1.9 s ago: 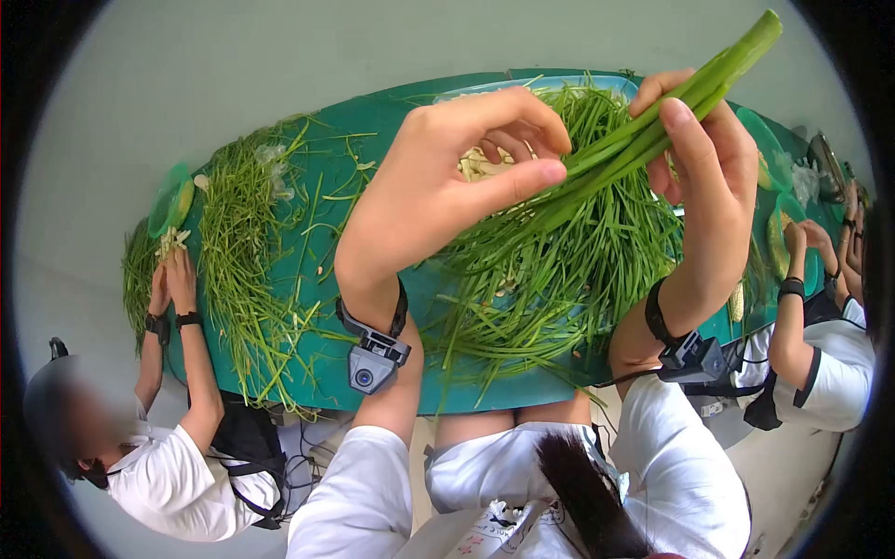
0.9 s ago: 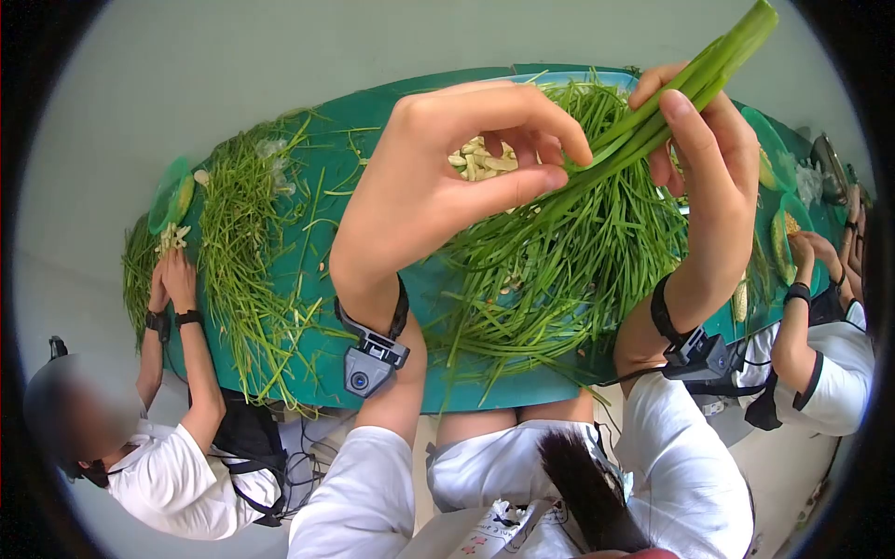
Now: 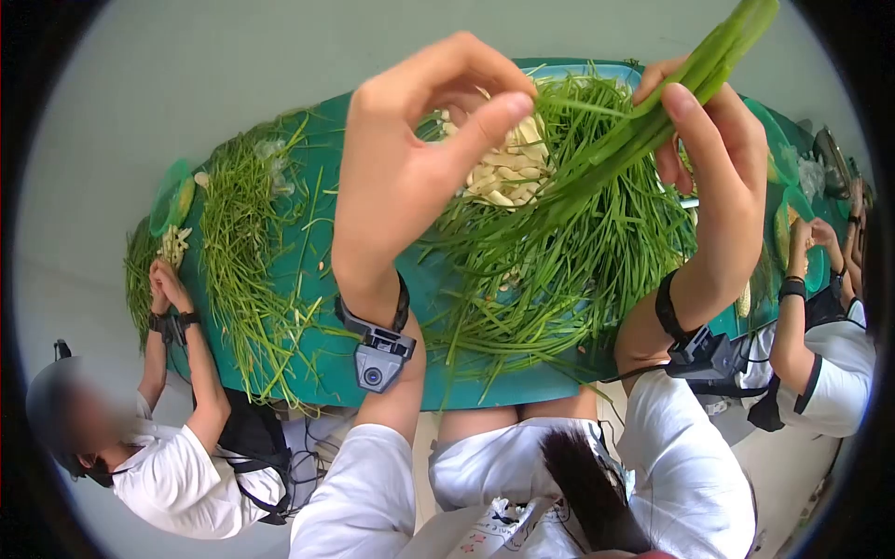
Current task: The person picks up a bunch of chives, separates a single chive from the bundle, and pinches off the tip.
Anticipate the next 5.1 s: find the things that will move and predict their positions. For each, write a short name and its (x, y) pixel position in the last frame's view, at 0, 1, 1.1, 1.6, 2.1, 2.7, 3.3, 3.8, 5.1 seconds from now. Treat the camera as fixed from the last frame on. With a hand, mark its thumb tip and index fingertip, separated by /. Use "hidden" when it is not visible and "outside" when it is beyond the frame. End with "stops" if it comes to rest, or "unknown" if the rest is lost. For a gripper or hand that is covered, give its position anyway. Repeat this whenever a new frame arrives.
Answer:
thick bunch of green chives: (618, 148) (628, 157) (626, 159) (639, 163) (624, 164) (624, 166) (626, 164) (623, 164) (565, 184)
left hand: (526, 115)/(522, 101) (542, 49)/(537, 31) (486, 44)/(479, 31) (207, 92)/(223, 81) (199, 88)/(240, 154) (301, 55)/(301, 72) (327, 52)/(353, 51) (350, 56)/(370, 48) (386, 53)/(403, 102)
right hand: (680, 89)/(646, 90) (653, 111)/(630, 104) (651, 113)/(629, 106) (711, 93)/(685, 78) (677, 90)/(656, 85) (677, 89)/(654, 85) (680, 93)/(656, 92) (677, 90)/(652, 89) (650, 99)/(658, 93)

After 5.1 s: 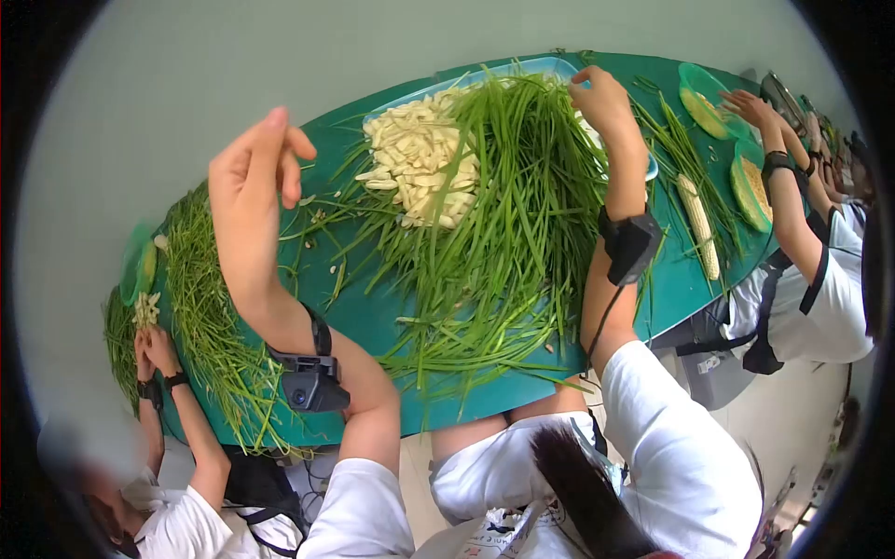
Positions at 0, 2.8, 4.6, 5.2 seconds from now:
right hand: (572, 85)/(582, 77) (601, 103)/(602, 111) (592, 95)/(594, 95) (586, 92)/(595, 101)

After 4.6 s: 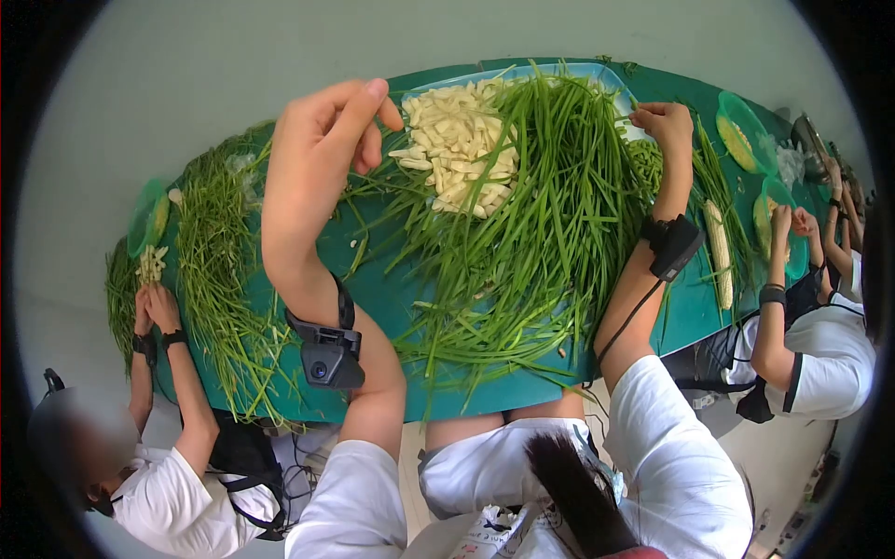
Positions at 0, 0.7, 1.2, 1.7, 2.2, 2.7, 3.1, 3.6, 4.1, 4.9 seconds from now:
small bunch of green chives: (716, 189) (716, 189) (716, 189) (716, 189) (731, 210) (725, 197) (731, 178) (763, 147) (639, 81) (430, 121)
right hand: (638, 109)/(639, 109) (632, 105)/(639, 115) (640, 110)/(644, 123) (654, 129)/(668, 133) (711, 163)/(715, 160) (718, 141)/(728, 143) (725, 120)/(731, 123) (753, 69)/(759, 77) (596, 49)/(619, 56) (541, 192)/(556, 169)

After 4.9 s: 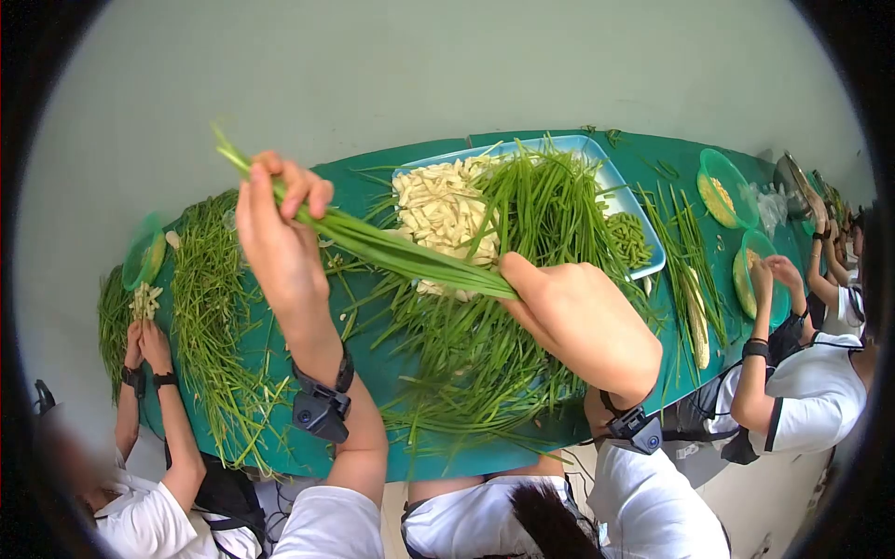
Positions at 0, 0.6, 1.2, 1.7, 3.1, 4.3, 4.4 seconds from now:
small bunch of green chives: (413, 260) (376, 283) (312, 314) (461, 279) (450, 273) (424, 266) (420, 268)
left hand: (254, 163)/(288, 162) (155, 239)/(168, 237) (241, 179)/(265, 189) (517, 250)/(538, 259) (507, 260)/(511, 224) (488, 259)/(502, 235) (488, 258)/(500, 232)
right hand: (511, 303)/(525, 282) (555, 286)/(570, 280) (587, 227)/(595, 232) (601, 208)/(587, 151) (595, 224)/(585, 217) (571, 235)/(565, 215) (567, 234)/(564, 221)

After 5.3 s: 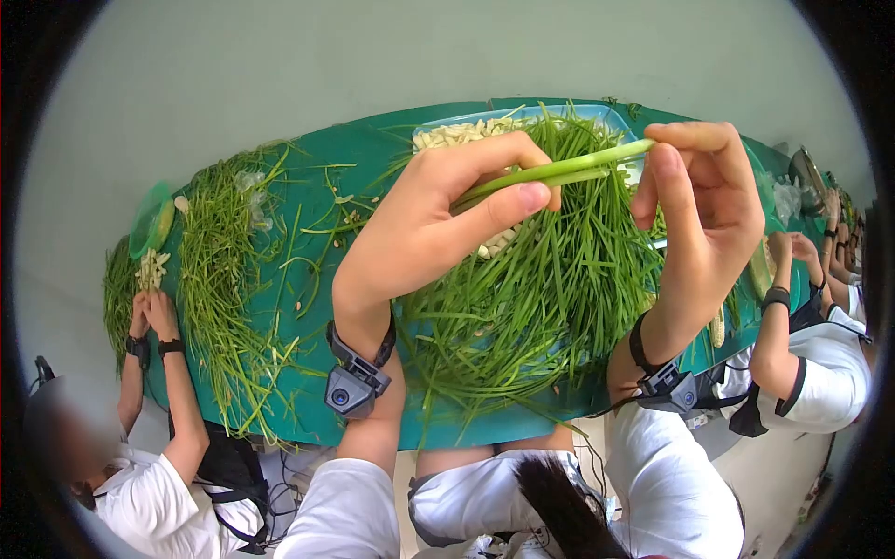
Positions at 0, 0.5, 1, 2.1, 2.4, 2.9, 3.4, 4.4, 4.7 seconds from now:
small bunch of green chives: (475, 196) (486, 198) (488, 190) (507, 205) (509, 180) (530, 213) (544, 202) (543, 233) (538, 232)
left hand: (540, 199)/(541, 200) (556, 201)/(544, 200) (547, 178)/(562, 160) (555, 219)/(554, 151) (545, 196)/(555, 160) (564, 193)/(573, 216) (561, 220)/(559, 223) (562, 193)/(558, 162) (535, 149)/(528, 137)
right hand: (666, 141)/(658, 130) (651, 147)/(645, 126) (563, 180)/(557, 154) (558, 188)/(555, 153) (601, 146)/(603, 127) (587, 144)/(519, 149) (690, 119)/(609, 126) (544, 188)/(556, 184) (534, 198)/(541, 191)

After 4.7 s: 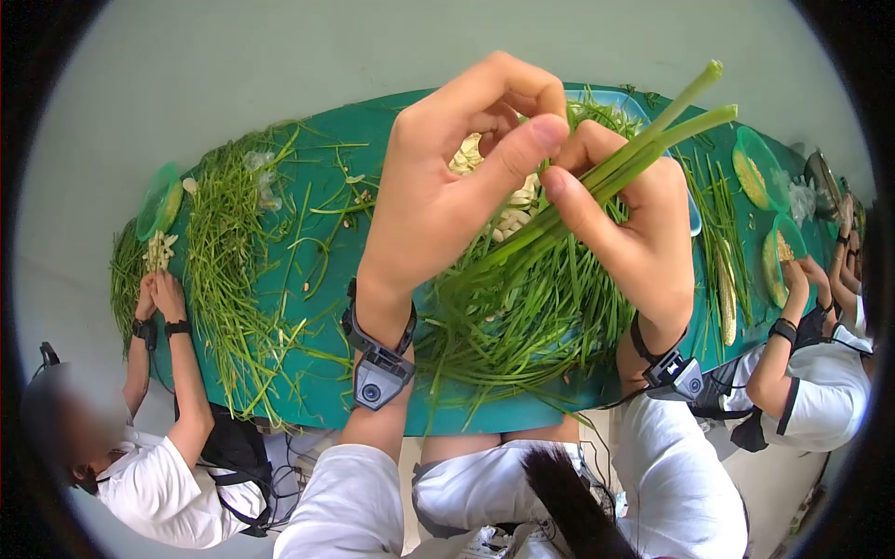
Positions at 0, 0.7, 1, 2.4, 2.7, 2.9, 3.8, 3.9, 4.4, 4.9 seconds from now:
small bunch of green chives: (559, 217) (589, 191) (595, 191) (609, 194) (607, 197) (605, 196) (591, 182) (592, 185) (590, 197) (599, 207)
left hand: (560, 128)/(553, 116) (538, 134)/(541, 127) (581, 188)/(579, 160) (589, 203)/(594, 156) (592, 200)/(601, 156) (588, 190)/(593, 156) (575, 168)/(577, 151) (580, 168)/(580, 154) (585, 179)/(583, 168) (583, 238)/(587, 218)
right hand: (557, 181)/(563, 174) (711, 111)/(684, 137) (708, 107)/(681, 130) (633, 139)/(639, 168) (644, 122)/(647, 163) (639, 126)/(646, 166) (631, 123)/(638, 151) (636, 119)/(644, 147) (637, 124)/(642, 145) (726, 132)/(717, 146)

